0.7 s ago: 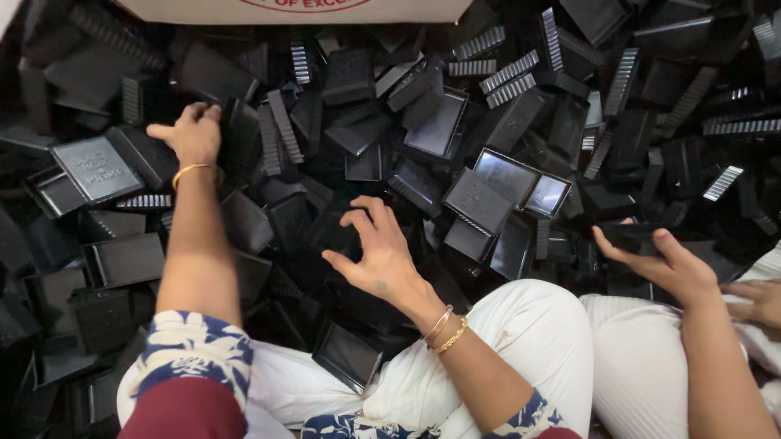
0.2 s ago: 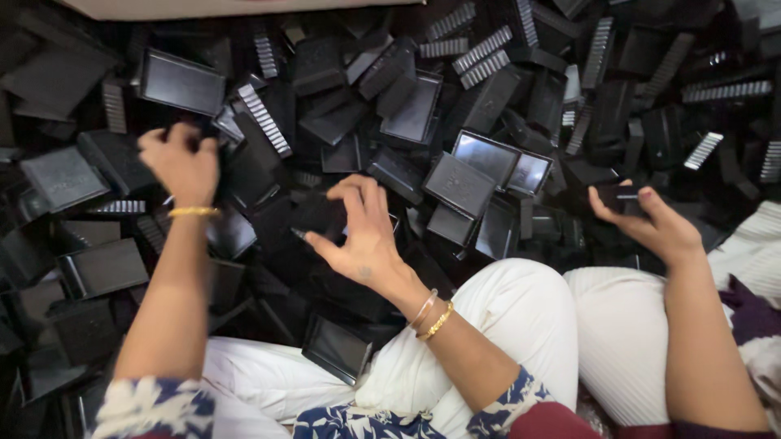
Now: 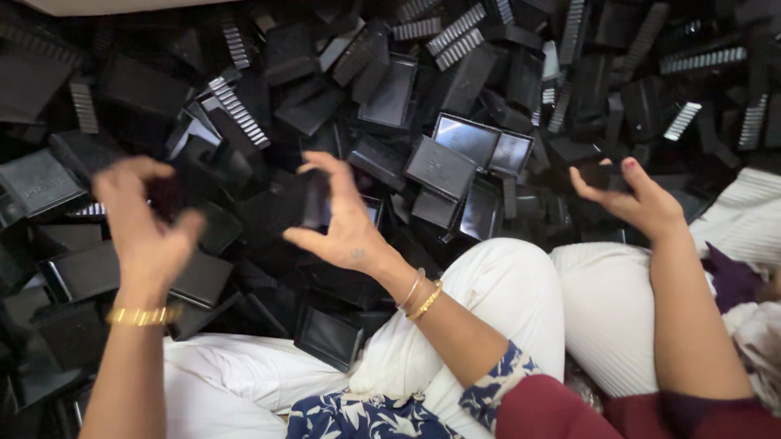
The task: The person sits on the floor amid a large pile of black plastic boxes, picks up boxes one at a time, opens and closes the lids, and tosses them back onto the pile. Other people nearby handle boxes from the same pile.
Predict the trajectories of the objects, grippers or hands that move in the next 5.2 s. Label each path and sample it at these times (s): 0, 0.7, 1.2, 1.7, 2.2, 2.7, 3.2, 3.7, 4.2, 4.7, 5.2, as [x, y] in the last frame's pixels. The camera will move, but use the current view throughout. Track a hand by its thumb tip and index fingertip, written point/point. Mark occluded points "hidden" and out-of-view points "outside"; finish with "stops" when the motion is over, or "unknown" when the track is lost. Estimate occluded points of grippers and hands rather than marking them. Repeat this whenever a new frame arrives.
black ribbed plastic box half: [307, 201] [292, 228] [308, 255] [356, 214] [344, 228] [311, 253] [306, 260] [306, 277] [241, 296] [250, 297] [161, 355]
black plastic box lid: hidden hidden hidden hidden [292, 298] [287, 285] [282, 279] [271, 303] [221, 317] [149, 363] [92, 395]
left hand: [193, 215]/[170, 176] [278, 314]/[260, 252] [225, 280]/[205, 281] [215, 282]/[174, 255] [293, 301]/[284, 283] [313, 302]/[274, 258] [303, 312]/[269, 270] [297, 335]/[273, 292] [247, 332]/[184, 303] [199, 366]/[128, 339] outside/[92, 333]
right hand: [290, 238]/[307, 160] [278, 259]/[287, 172] [296, 298]/[297, 222] [366, 201]/[374, 160] [344, 224]/[350, 172] [313, 293]/[297, 224] [307, 307]/[287, 232] [310, 327]/[285, 245] [281, 299]/[271, 230] [296, 289]/[298, 255] [205, 395]/[167, 275]

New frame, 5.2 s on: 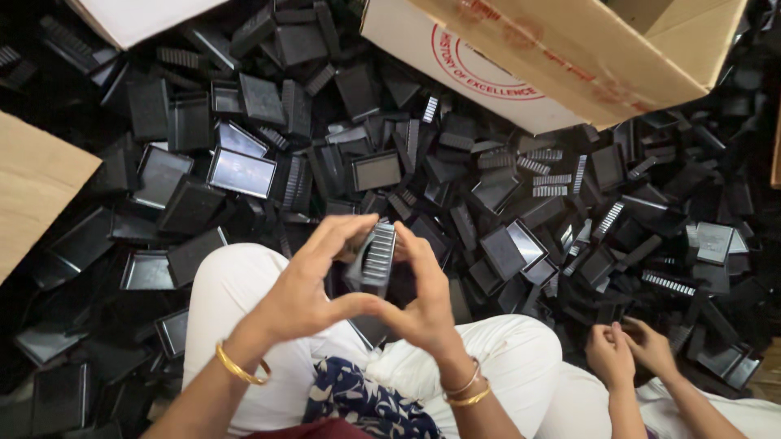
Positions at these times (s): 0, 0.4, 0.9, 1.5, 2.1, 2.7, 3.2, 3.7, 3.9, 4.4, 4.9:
black ribbed plastic box half: [378, 259] [413, 289] [399, 267] [401, 239] hidden hidden hidden hidden hidden hidden hidden
black plastic box lid: [354, 256] [362, 278] [371, 275] [390, 226] hidden hidden hidden hidden hidden hidden hidden
glossy black plastic box tray: hidden hidden hidden hidden hidden hidden hidden hidden [71, 330] [85, 347] [166, 124]
left hand: [383, 302]/[374, 225] [367, 311]/[376, 230] [382, 307]/[381, 233] [377, 273]/[369, 222] [147, 258]/[110, 241] [9, 332]/outside [178, 148]/[148, 166] [246, 190]/[221, 167] [111, 335]/[54, 356] [104, 342]/[85, 395] [216, 125]/[219, 105]
right hand: [356, 300]/[396, 219] [407, 322]/[416, 233] [380, 320]/[405, 244] [416, 244]/[423, 207] unknown

